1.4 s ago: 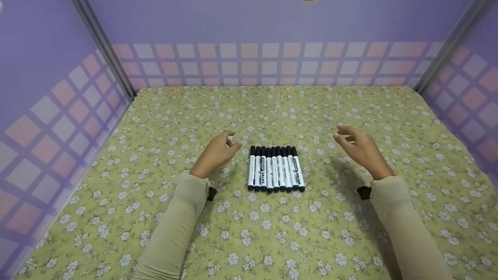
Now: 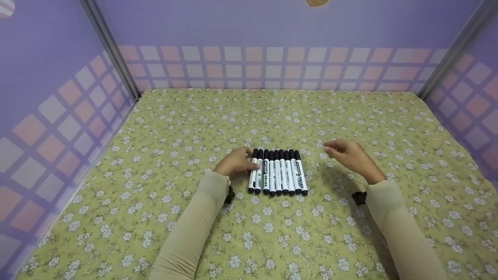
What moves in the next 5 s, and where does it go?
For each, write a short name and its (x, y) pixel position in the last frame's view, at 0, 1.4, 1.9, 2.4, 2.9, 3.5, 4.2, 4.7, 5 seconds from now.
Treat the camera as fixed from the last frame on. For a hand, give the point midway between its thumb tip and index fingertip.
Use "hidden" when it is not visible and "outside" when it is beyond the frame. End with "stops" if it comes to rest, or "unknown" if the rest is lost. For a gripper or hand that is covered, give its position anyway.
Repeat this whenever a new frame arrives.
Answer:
white marker pen: (253, 174) (250, 168) (248, 159) (259, 146) (263, 141) (271, 143) (276, 147) (278, 148) (283, 148)
black marker cap: (255, 153) (257, 146) (266, 142) (271, 139) (279, 137) (290, 144) (295, 146) stops
left hand: (254, 158) (252, 152) (257, 147) (260, 140) (267, 137) (274, 143) (280, 145) (281, 146) (284, 147)

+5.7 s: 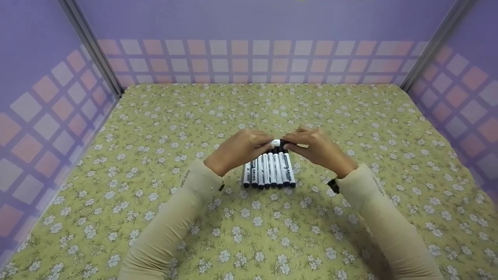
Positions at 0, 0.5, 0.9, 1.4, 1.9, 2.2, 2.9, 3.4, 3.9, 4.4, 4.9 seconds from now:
black marker cap: (285, 142) (285, 142) (285, 143) (285, 141) (284, 140) (285, 140) (287, 139) (287, 139) (288, 138) (291, 137) (293, 137)
left hand: (272, 142) (274, 141) (272, 144) (270, 142) (271, 141) (270, 141) (267, 140) (265, 140) stops
right hand: (280, 142) (281, 141) (281, 142) (279, 140) (281, 139) (281, 139) (283, 137) (283, 137) (284, 137) (286, 137) (289, 136)

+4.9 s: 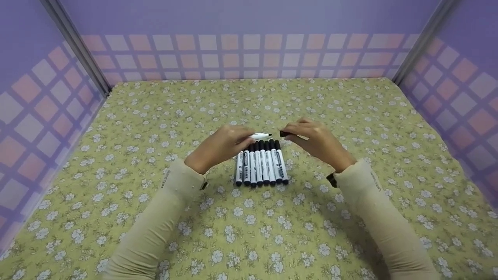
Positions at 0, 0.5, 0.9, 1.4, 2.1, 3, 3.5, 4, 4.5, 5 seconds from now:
white marker pen: (257, 136) (249, 136) (237, 131) (211, 124) (161, 129) (141, 150) (140, 151) (138, 155) stops
black marker cap: (285, 134) (289, 132) (296, 130) (306, 126) (310, 126) (311, 131) (310, 130) (313, 129) (325, 122) (351, 115)
left hand: (252, 138) (248, 135) (235, 131) (211, 123) (164, 125) (142, 147) (141, 150) (140, 144) (149, 133) (173, 125)
right hand: (280, 133) (285, 131) (292, 129) (302, 125) (306, 125) (306, 129) (306, 130) (308, 128) (320, 121) (345, 114)

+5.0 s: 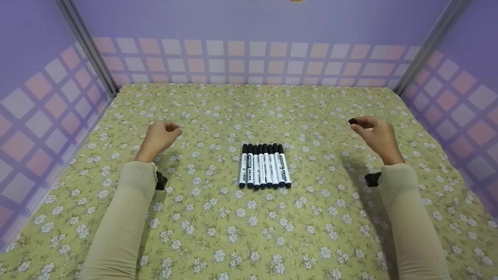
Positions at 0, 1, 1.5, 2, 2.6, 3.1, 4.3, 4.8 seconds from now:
black marker cap: (353, 121) (377, 144) (378, 152) stops
white marker pen: (243, 169) (243, 169) (243, 169) (243, 169) (243, 169) (243, 168) (238, 167) (236, 160)
black marker cap: (245, 149) (245, 149) (245, 149) (245, 149) (245, 148) (245, 148) (244, 145) (246, 138)
left hand: (179, 126) (225, 136) (234, 143) (242, 149) (244, 152) (244, 154) (238, 152) (240, 144)
right hand: (348, 121) (370, 141) (373, 150) (372, 151) (373, 140) (370, 138) (368, 137) (364, 134)

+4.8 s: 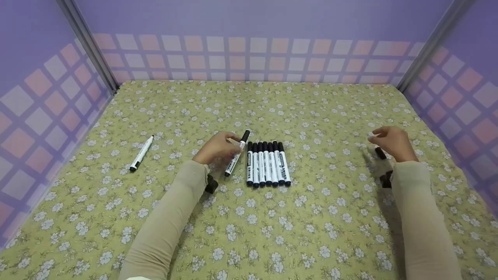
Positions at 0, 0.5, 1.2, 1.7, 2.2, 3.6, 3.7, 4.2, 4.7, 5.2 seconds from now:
white marker pen: (235, 158) (230, 150) (237, 131) (246, 134) (251, 139) (261, 143) stops
black marker cap: (246, 135) (247, 130) (252, 122) (263, 129) (271, 138) (271, 143) (271, 143) (271, 144) (272, 142) (276, 141)
left hand: (240, 142) (239, 135) (240, 125) (251, 130) (257, 138) (261, 143) (261, 143) (262, 143) (261, 143) (258, 140)
right hand: (365, 132) (359, 128) (331, 123) (300, 128) (273, 134) (265, 143) (265, 143) (266, 143) (268, 142) (273, 140)

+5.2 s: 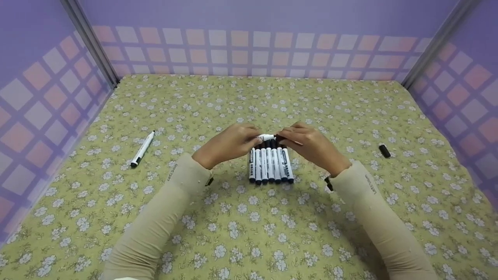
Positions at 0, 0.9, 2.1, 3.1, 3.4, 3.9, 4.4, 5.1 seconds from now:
white marker pen: (265, 138) (224, 121) (145, 132) (137, 143) (137, 144) (137, 148) stops
black marker cap: (280, 138) (286, 137) (291, 139) (295, 141) (295, 141) (299, 140) (313, 135) (348, 119)
left hand: (261, 137) (225, 119) (150, 123) (139, 136) (139, 138) (141, 139) (141, 127) (176, 118)
right hand: (276, 137) (282, 137) (285, 138) (289, 141) (289, 141) (293, 140) (306, 135) (342, 118)

